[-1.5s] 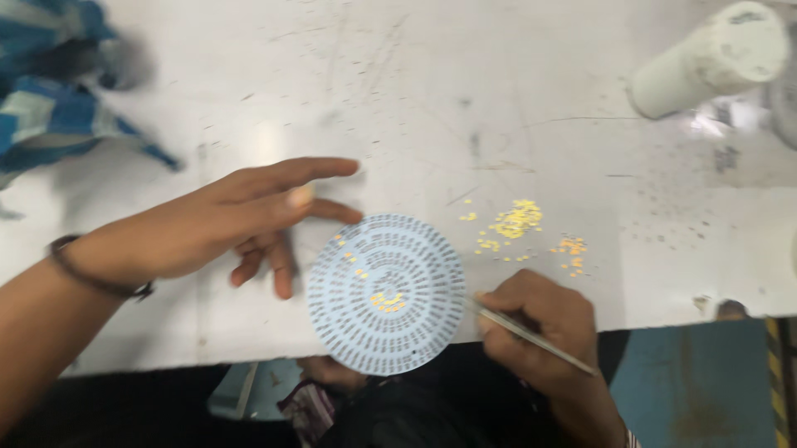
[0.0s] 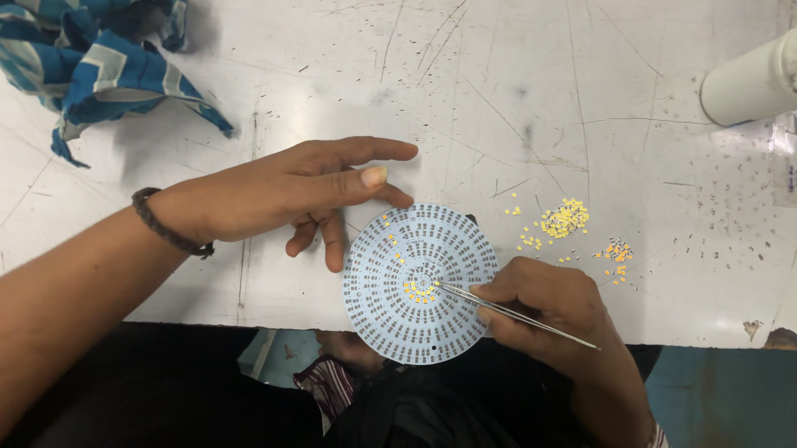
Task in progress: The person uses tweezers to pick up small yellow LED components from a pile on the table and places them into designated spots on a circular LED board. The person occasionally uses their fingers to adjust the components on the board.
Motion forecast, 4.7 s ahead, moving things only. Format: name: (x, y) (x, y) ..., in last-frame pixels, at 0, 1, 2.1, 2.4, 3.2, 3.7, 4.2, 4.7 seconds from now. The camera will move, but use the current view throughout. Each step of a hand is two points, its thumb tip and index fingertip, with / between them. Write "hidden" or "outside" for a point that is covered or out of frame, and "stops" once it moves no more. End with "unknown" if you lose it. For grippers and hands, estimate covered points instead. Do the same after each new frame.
metal tweezers: (517, 316) (588, 304) (584, 280) (586, 278) (554, 311) (497, 320) (503, 320) (502, 316)
partly filled round LED board: (421, 284) (421, 284) (421, 284) (421, 284) (416, 291) (399, 298) stops
yellow LED chip: hidden hidden (522, 223) (521, 221) (468, 271) (410, 297) (418, 298) (419, 298)
left hand: (377, 176)/(415, 145) (376, 174)/(413, 145) (384, 172)/(415, 154) (383, 172)/(414, 153) (394, 189)/(426, 147) (415, 197)/(435, 145) (420, 197)/(435, 153) (421, 201)/(435, 151)
right hand: (483, 316)/(481, 290) (543, 284)/(553, 263) (551, 265)/(563, 251) (554, 259)/(568, 246) (511, 303)/(514, 281) (462, 321)/(461, 301) stops

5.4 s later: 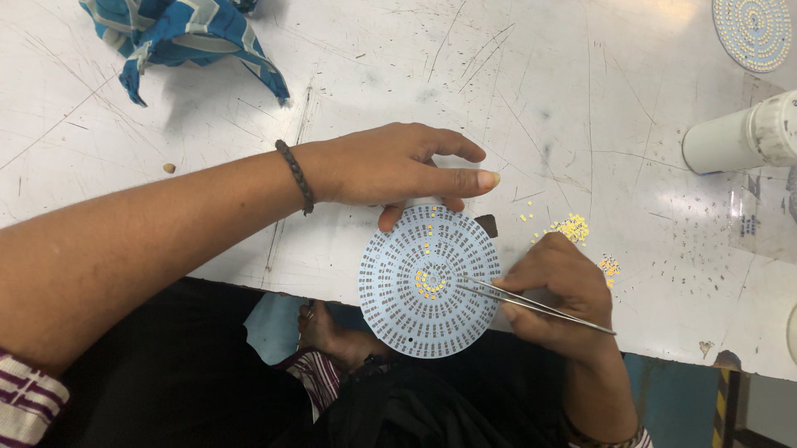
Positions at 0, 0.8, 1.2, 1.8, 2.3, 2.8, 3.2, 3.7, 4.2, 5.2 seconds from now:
metal tweezers: (536, 305) (544, 306) (586, 298) (631, 348) (642, 337) (647, 341) (651, 339) (677, 323) (641, 361) (586, 362)
partly filled round LED board: (430, 281) (430, 281) (430, 281) (446, 275) (460, 259) stops
left hand: (489, 181)/(475, 153) (483, 183)/(468, 156) (479, 157)/(467, 141) (365, 112)/(414, 150) (388, 98)/(424, 134) (393, 106)/(431, 133) (424, 112)/(427, 110) (449, 127)/(441, 127) (453, 136)/(445, 133) (428, 179)/(469, 137)
right hand: (502, 304)/(504, 284) (504, 297)/(515, 282) (559, 278)/(567, 261) (635, 345)/(619, 344) (652, 336)/(630, 330) (649, 337)/(630, 328) (655, 342)/(628, 326) (667, 310)/(662, 294) (640, 346)/(661, 328) (558, 344)/(567, 326)

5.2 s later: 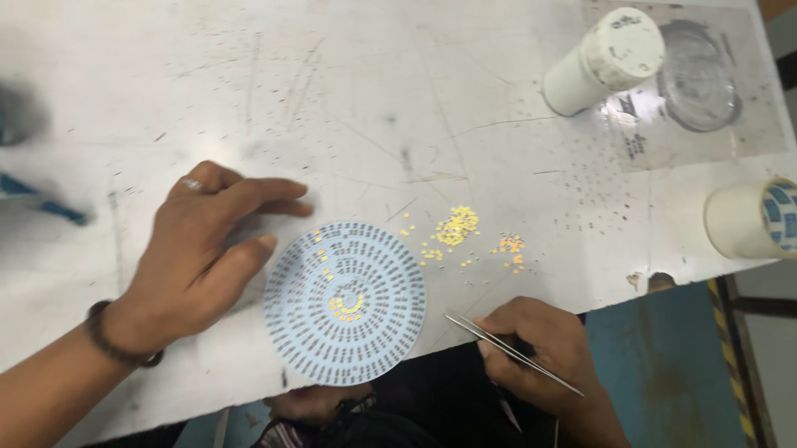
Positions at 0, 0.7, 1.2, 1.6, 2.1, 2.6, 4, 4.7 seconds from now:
metal tweezers: (514, 355) (540, 312) (535, 312) (548, 304) (540, 303) (558, 302) (425, 360) (556, 314)
left hand: (264, 253)/(295, 188) (258, 263)/(296, 195) (259, 266)/(301, 198) (271, 268)/(307, 205) (275, 260)/(310, 199) (258, 267)/(297, 201) (262, 269)/(298, 204) (272, 265)/(314, 192)
right hand: (485, 345)/(487, 324) (509, 302)/(511, 284) (506, 304)/(508, 283) (519, 293)/(520, 276) (512, 295)/(514, 278) (529, 286)/(535, 275) (392, 347)/(402, 329) (528, 290)/(535, 283)

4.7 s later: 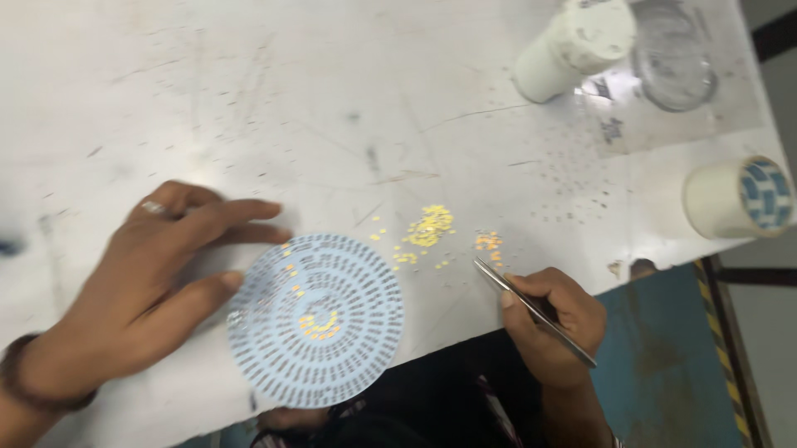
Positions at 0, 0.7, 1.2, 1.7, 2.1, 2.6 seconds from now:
metal tweezers: (536, 312) (545, 319) (544, 315) (510, 336) (423, 349) (422, 354)
orange LED chip: hidden (479, 265) (479, 265) (433, 300) (341, 325) (342, 328)
left hand: (227, 287)/(268, 205) (199, 274)/(235, 199) (200, 278)/(238, 204) (224, 285)/(256, 208) (222, 300)/(259, 219) (225, 300)/(261, 221)
right hand: (506, 289)/(513, 281) (514, 304)/(520, 287) (512, 304)/(518, 286) (478, 325)/(480, 312) (389, 349)/(388, 326) (388, 354)/(391, 332)

